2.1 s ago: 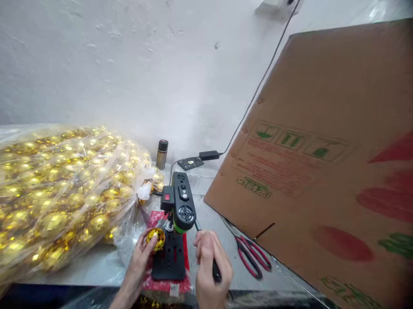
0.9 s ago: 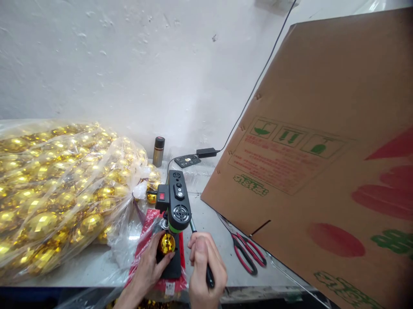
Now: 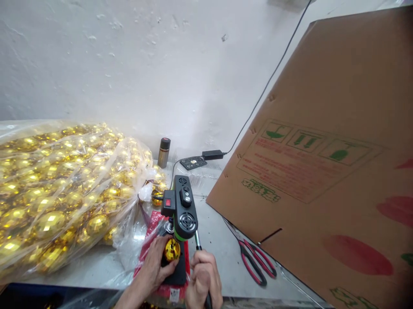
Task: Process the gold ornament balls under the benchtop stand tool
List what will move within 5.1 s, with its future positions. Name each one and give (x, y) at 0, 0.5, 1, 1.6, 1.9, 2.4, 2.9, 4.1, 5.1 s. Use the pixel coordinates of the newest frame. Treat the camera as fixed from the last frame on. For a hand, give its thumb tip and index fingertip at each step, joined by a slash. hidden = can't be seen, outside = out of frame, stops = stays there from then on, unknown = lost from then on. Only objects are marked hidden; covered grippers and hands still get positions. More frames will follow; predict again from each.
gold faceted ornament ball: (172, 250) (173, 250) (173, 249) (173, 247) (173, 246) (162, 289) hidden hidden hidden
gold faceted ornament ball: (157, 198) (157, 198) (157, 198) (157, 198) (157, 198) (157, 198) (158, 199) (167, 251) (172, 250)
black drill press lever handle: (204, 279) (204, 278) (204, 278) (202, 275) (198, 276) (209, 271) (207, 271) (212, 271) (212, 275)
left hand: (172, 260)/(172, 238) (173, 259)/(173, 238) (173, 259)/(173, 239) (173, 257)/(174, 236) (173, 256)/(174, 235) (160, 256)/(159, 236) (164, 201)/(163, 193) (163, 257)/(168, 236) (174, 257)/(172, 239)
right hand: (203, 268)/(190, 283) (202, 267)/(190, 282) (204, 268)/(190, 283) (202, 268)/(187, 279) (201, 269)/(186, 281) (207, 253)/(192, 267) (207, 254)/(192, 274) (208, 249)/(195, 265) (208, 252)/(196, 271)

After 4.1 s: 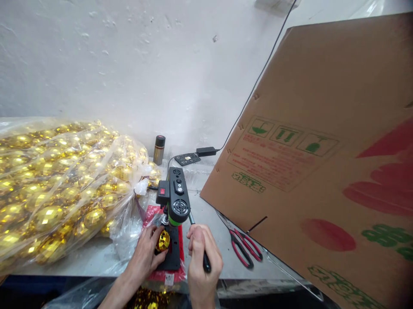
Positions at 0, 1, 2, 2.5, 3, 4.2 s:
black drill press lever handle: (203, 252) (202, 254) (194, 260) (194, 261) (191, 262) (203, 243)
left hand: (159, 247)/(164, 228) (169, 247)/(168, 231) stops
right hand: (198, 230)/(186, 245) (198, 234)/(187, 250) (195, 251)/(182, 262) (194, 251)/(181, 262) (189, 255)/(177, 265) (123, 230)/(127, 221)

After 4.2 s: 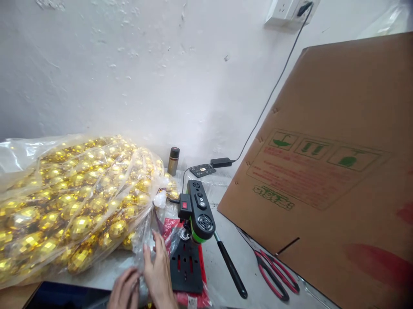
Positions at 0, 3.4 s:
large clear plastic bag of gold balls: (81, 206) (90, 195)
right hand: (143, 244)/(147, 234) (121, 295)/(122, 277)

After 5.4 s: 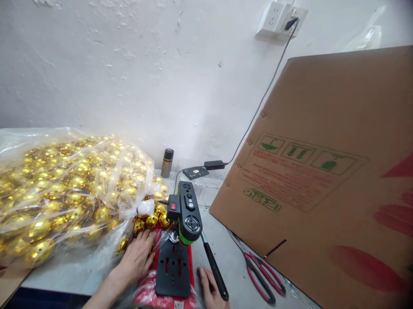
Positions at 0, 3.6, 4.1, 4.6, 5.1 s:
black drill press lever handle: (215, 270) (215, 270) (215, 270) (210, 278) (206, 285)
left hand: (149, 251)/(156, 235) (174, 269)/(170, 249) (177, 267)/(175, 248) (179, 269)/(177, 253) (178, 270)/(176, 255)

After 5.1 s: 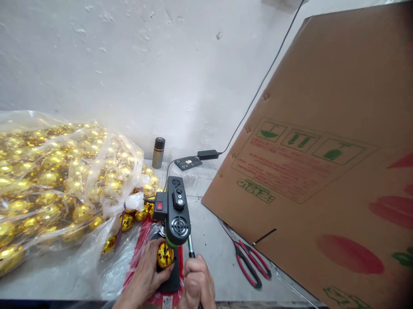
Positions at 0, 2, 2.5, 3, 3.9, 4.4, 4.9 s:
black drill press lever handle: (196, 283) (206, 281) (199, 282) (198, 285) (205, 273) stops
right hand: (197, 276)/(181, 290) (200, 258)/(185, 278) (197, 264)/(180, 283) (195, 267)/(182, 284) unknown

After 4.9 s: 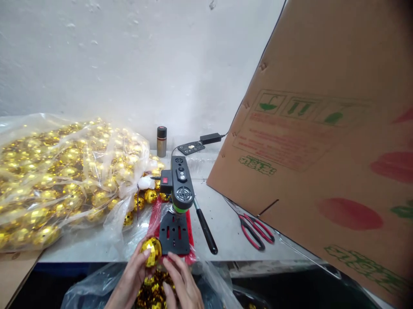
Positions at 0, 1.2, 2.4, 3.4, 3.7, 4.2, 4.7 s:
gold faceted ornament ball: (152, 251) (176, 228) (179, 230) (176, 242) (168, 267) hidden hidden
black drill press lever handle: (206, 230) (206, 230) (206, 245) (210, 234) (205, 241) (204, 240) (207, 236)
left hand: (147, 246)/(153, 237) (177, 233)/(175, 218) (179, 237)/(179, 221) (176, 251)/(173, 229) (160, 228)/(157, 212) (161, 197)/(157, 195) (162, 222)/(159, 215)
right hand: (168, 282)/(161, 264) (215, 261)/(213, 244) (203, 244)/(192, 253) (204, 219)/(196, 239) (201, 228)/(192, 246) (202, 227)/(193, 247) (202, 220)/(192, 235)

